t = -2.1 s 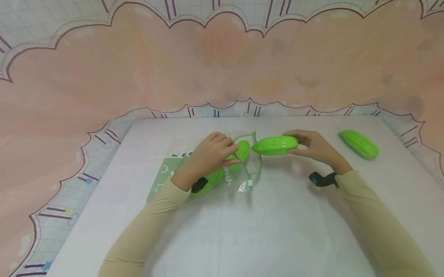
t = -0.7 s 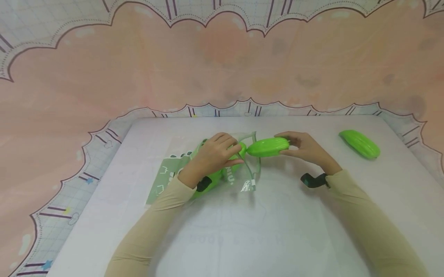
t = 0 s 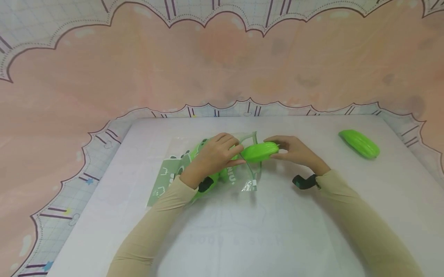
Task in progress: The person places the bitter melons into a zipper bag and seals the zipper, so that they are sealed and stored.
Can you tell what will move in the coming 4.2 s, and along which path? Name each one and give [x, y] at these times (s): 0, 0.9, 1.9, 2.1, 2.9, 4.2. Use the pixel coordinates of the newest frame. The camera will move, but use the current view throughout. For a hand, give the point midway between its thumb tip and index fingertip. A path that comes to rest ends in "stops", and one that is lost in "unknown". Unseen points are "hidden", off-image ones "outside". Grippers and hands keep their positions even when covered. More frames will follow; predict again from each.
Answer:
green bitter melon: [259, 152] [255, 153] [248, 154] [246, 154] stops
right hand: [261, 149] [257, 150] [251, 148] [249, 147] [256, 146] [300, 135]

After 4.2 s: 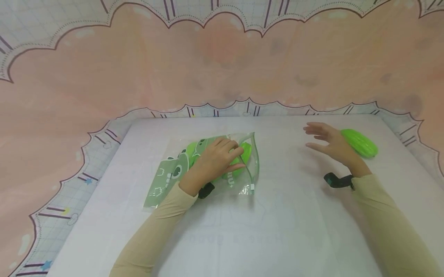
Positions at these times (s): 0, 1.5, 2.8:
right hand: [298, 135] [344, 128] [359, 135]

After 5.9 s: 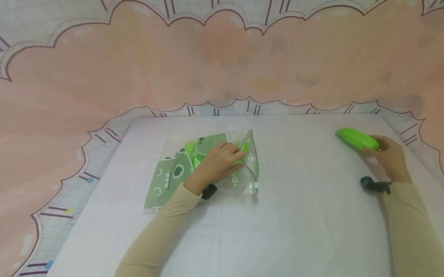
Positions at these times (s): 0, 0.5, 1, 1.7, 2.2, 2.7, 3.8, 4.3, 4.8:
green bitter melon: hidden [352, 138] [346, 135] [336, 132] [329, 129] [322, 128] [296, 133] [286, 135] [278, 139]

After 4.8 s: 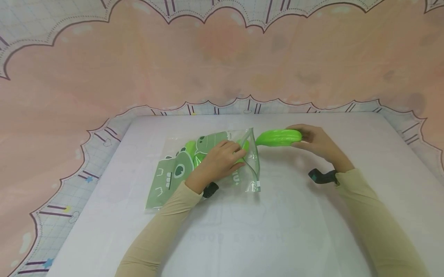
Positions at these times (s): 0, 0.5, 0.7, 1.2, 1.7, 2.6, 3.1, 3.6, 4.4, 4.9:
green bitter melon: [279, 138] [272, 142] [270, 143] [267, 145] [264, 146] [259, 151] [256, 152] [254, 152] [251, 150] [249, 148]
right hand: [282, 137] [275, 141] [273, 142] [269, 143] [266, 144] [258, 148] [253, 149] [250, 149] [249, 142] [248, 141]

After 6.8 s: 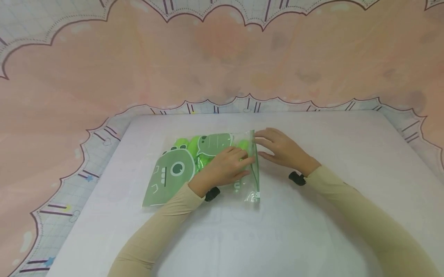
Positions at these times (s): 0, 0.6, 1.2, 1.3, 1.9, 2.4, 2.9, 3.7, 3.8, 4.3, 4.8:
left hand: [245, 167] [246, 171] [250, 201] [250, 201] [248, 195] [247, 192] stops
right hand: [249, 148] [246, 149] [248, 154] [248, 156] [249, 163] [250, 169] [249, 185] [246, 185] [247, 184] [249, 174] [249, 166]

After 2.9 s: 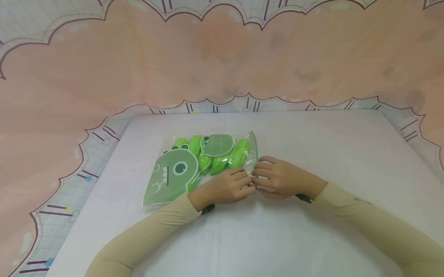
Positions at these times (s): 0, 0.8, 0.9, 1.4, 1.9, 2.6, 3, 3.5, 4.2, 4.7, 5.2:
clear zipper bag with green dinosaur print: [204, 167] [204, 167] [204, 167] [205, 167] [206, 165] [207, 164] [208, 161] [209, 159] [211, 155] stops
right hand: [248, 185] [245, 185] [246, 184] [249, 174] [249, 166] [248, 153] [247, 144] [248, 136] [252, 125] [251, 120] [249, 117]

